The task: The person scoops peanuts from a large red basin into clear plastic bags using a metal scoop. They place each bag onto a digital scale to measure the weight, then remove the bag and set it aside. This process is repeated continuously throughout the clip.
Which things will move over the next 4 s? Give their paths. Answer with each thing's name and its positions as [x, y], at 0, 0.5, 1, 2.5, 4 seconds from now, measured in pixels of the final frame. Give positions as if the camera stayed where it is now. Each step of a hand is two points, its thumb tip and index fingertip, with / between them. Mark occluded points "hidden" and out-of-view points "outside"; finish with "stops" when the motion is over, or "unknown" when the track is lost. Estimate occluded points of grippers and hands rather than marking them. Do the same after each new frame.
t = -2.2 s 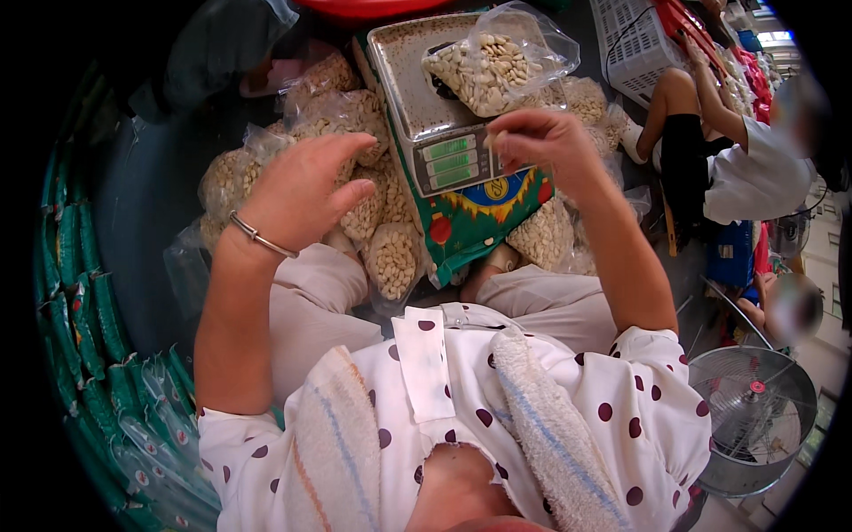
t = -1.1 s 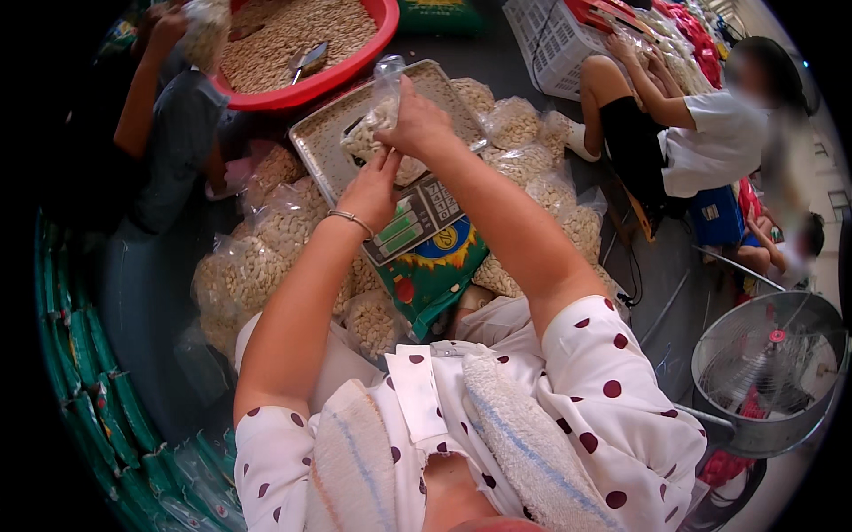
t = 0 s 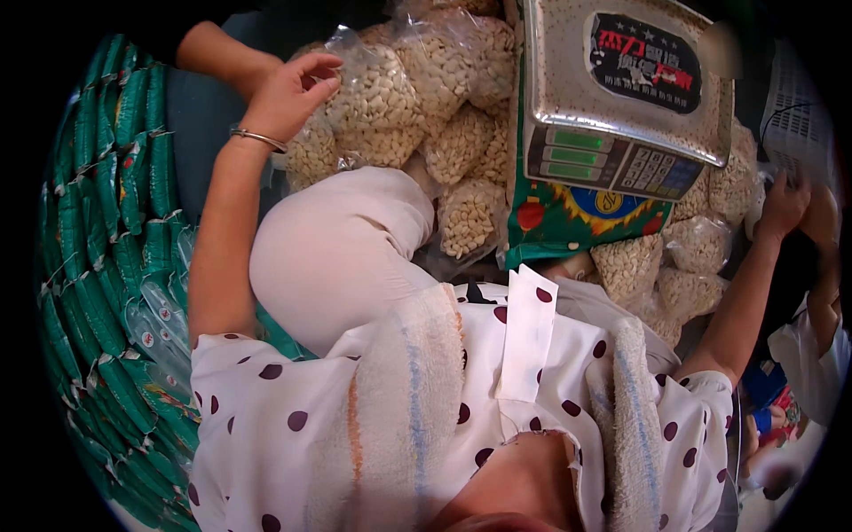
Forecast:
clear plastic bag of peanuts: [469, 219] [464, 219] [456, 222] [652, 49] [652, 49]
clear plastic bag, nearly empty: hidden hidden hidden [363, 264] [187, 99]
left hand: [336, 82]/[343, 66] [433, 221]/[417, 177] [421, 172]/[416, 166] [330, 274]/[322, 277] [256, 184]/[229, 182]
right hand: [775, 169]/[788, 165] [495, 254]/[484, 244] [509, 282]/[508, 277] [739, 91]/[713, 55] [279, 161]/[289, 129]

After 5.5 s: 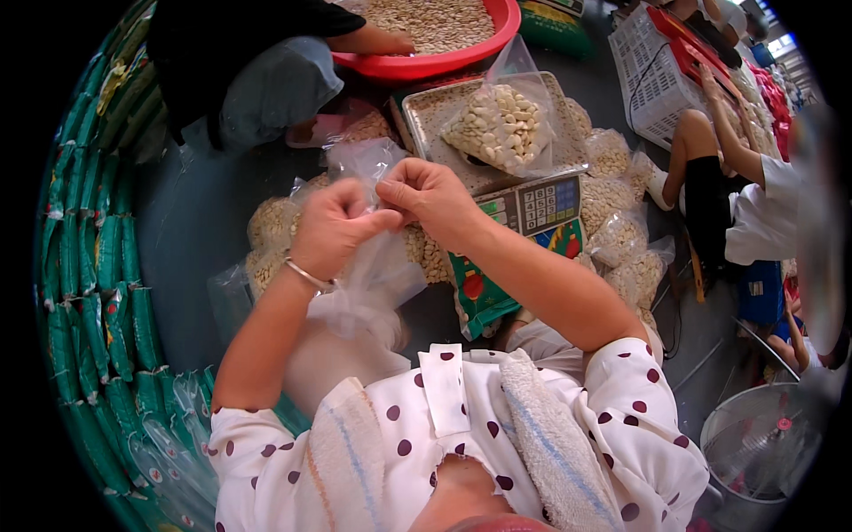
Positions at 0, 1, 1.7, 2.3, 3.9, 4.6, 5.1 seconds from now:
clear plastic bag, nearly empty: [373, 226] [355, 188] [406, 183] [423, 174] [419, 165] [380, 174] [400, 173]
left hand: [391, 214]/[361, 220] [316, 199]/[323, 137] [384, 184]/[374, 130] [409, 177]/[384, 115] [414, 195]/[390, 133] [380, 190]/[356, 127] [395, 191]/[373, 129]
right hand: [390, 181]/[394, 188] [536, 125]/[528, 93] [519, 103]/[519, 92] [396, 141]/[391, 125] [451, 131]/[446, 127] [519, 138]/[499, 100] [504, 113]/[501, 102]

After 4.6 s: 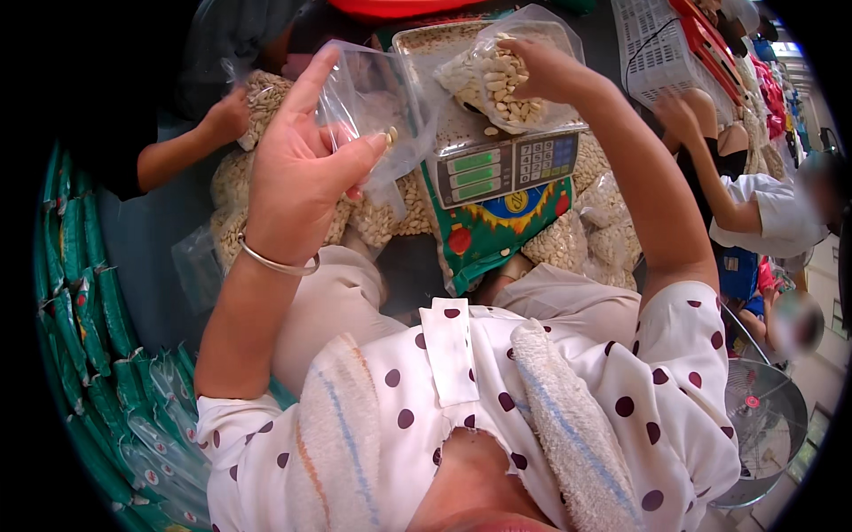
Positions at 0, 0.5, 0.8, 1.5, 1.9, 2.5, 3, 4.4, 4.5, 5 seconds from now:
clear plastic bag, nearly empty: [377, 122] [402, 122] [415, 125] [396, 127] [394, 129] [413, 151] [375, 132] [376, 141] [380, 140] [384, 133]
left hand: [379, 143]/[346, 63] [399, 145]/[368, 65] [414, 150]/[380, 72] [390, 147]/[360, 74] [388, 146]/[357, 75] [406, 146]/[372, 70] [374, 145]/[341, 74] [367, 157]/[336, 82] [368, 157]/[338, 83] [373, 160]/[347, 84]
right hand: [524, 88]/[505, 45] [508, 59]/[505, 47] [508, 53]/[494, 51] [508, 86]/[506, 48] [503, 59]/[503, 48] [379, 115]/[372, 106] [516, 79]/[510, 44] [495, 122]/[480, 120] [500, 138]/[489, 129] [505, 67]/[505, 57]

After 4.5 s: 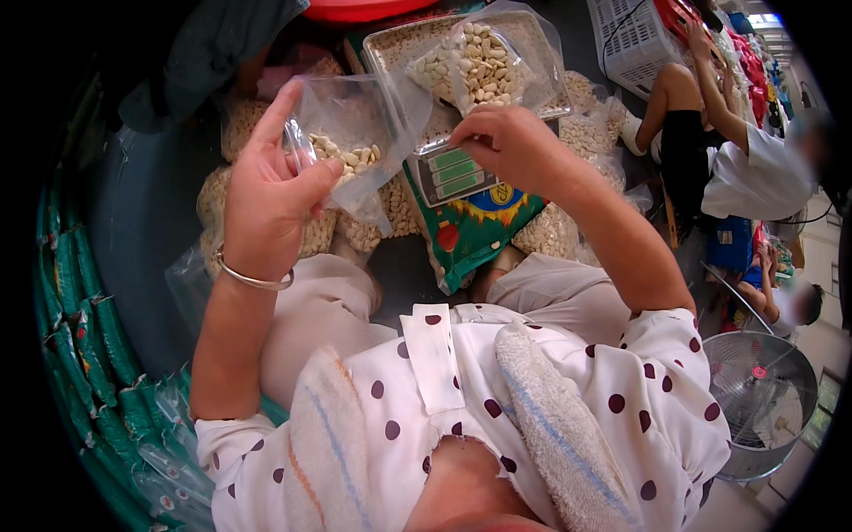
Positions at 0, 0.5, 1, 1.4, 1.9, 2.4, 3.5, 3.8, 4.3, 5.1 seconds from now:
clear plastic bag of peanuts: [477, 66] [477, 66] [477, 66] [477, 66] [477, 66] [477, 66] [513, 54] [570, 48] [542, 82] [588, 126]
clear plastic bag, nearly empty: [351, 144] [355, 137] [362, 147] [371, 160] [396, 248] [387, 258] [398, 268] stops
left hand: [340, 161]/[305, 91] [345, 164]/[314, 92] [358, 166]/[326, 91] [365, 184]/[329, 101] [392, 271]/[340, 171] [390, 279]/[357, 230] [460, 132]/[450, 122] [493, 125]/[492, 118] [483, 53]/[483, 49] [269, 151]/[259, 141]
right hand: [474, 129]/[462, 121] [475, 59]/[474, 49] [489, 21]/[478, 21] [383, 80]/[378, 86] [378, 235]/[351, 220] [600, 88]/[592, 78] [545, 82]/[547, 77] [547, 91]/[547, 85] [500, 63]/[486, 27] [612, 99]/[610, 94]

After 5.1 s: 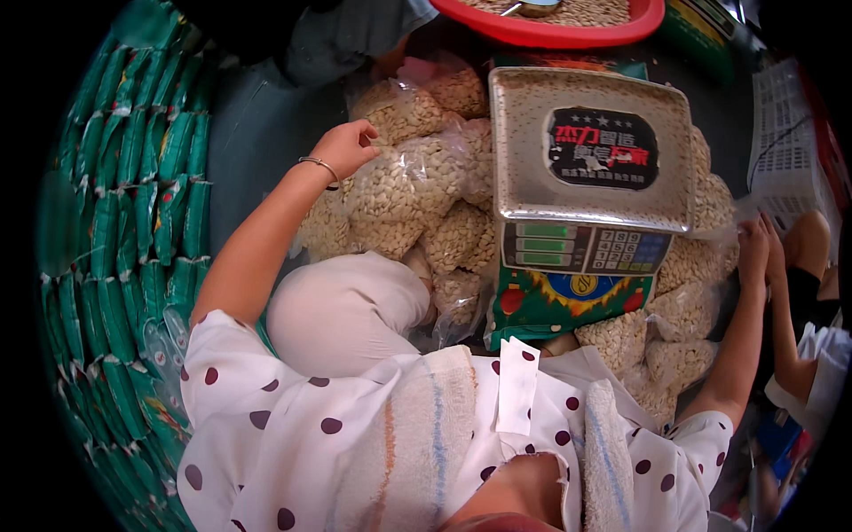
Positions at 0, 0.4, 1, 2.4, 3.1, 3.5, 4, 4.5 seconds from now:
clear plastic bag of peanuts: [397, 197] [397, 197] [370, 208] [601, 170] [582, 170] stops
left hand: [378, 149]/[374, 134] [356, 149]/[333, 136] [323, 160]/[325, 164] [554, 101]/[536, 94] [476, 319]/[484, 296] [436, 221]/[428, 213] [456, 305]/[461, 282] [451, 302]/[449, 292]
right hand: [745, 230]/[744, 224] [746, 178]/[743, 157] [379, 198]/[370, 192] [682, 188]/[660, 151] [591, 169]/[600, 120] [636, 152]/[624, 124] [475, 329]/[469, 324] [458, 302]/[458, 301]

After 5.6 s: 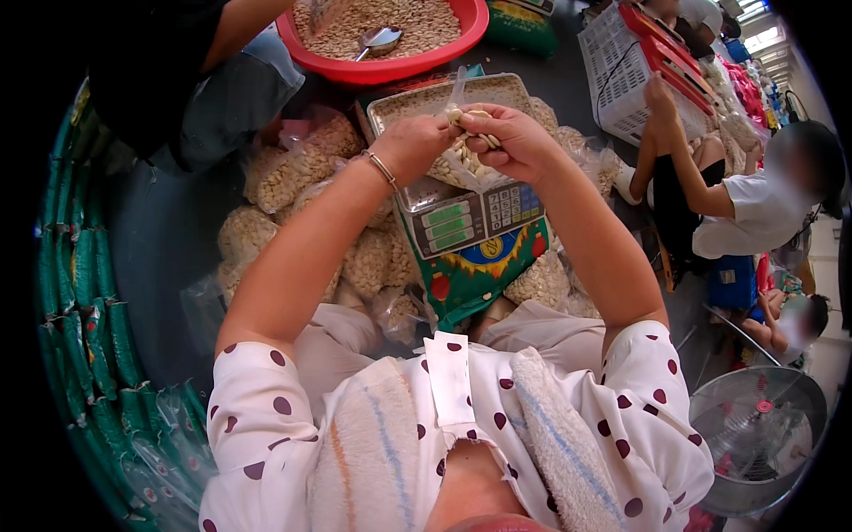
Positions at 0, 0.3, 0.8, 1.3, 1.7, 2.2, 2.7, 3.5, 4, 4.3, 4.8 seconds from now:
clear plastic bag of peanuts: [466, 157] [469, 146] [462, 155] [462, 155] [458, 146] [579, 117] [586, 162] hidden hidden hidden hidden
clear plastic bag of peanuts: hidden hidden hidden [295, 178] [295, 178] [295, 178] [295, 178] [270, 192] [392, 111] [475, 131] [485, 138]
left hand: [440, 144]/[448, 141] [432, 157]/[443, 150] [357, 202]/[365, 174] [361, 221]/[368, 198] [380, 219]/[390, 198] [345, 192]/[349, 171] [278, 181]/[265, 159] [241, 198]/[240, 208] [311, 65]/[320, 86] [434, 103]/[430, 121] [364, 104]/[374, 125]
right hand: [468, 115]/[460, 118] [469, 125]/[464, 112] [507, 244]/[487, 248] [523, 192]/[520, 166] [474, 113]/[494, 89] [610, 86]/[611, 88] [616, 158]/[616, 152] [301, 178]/[299, 180] [462, 66]/[470, 59] [531, 122]/[530, 114] [532, 108]/[517, 86]

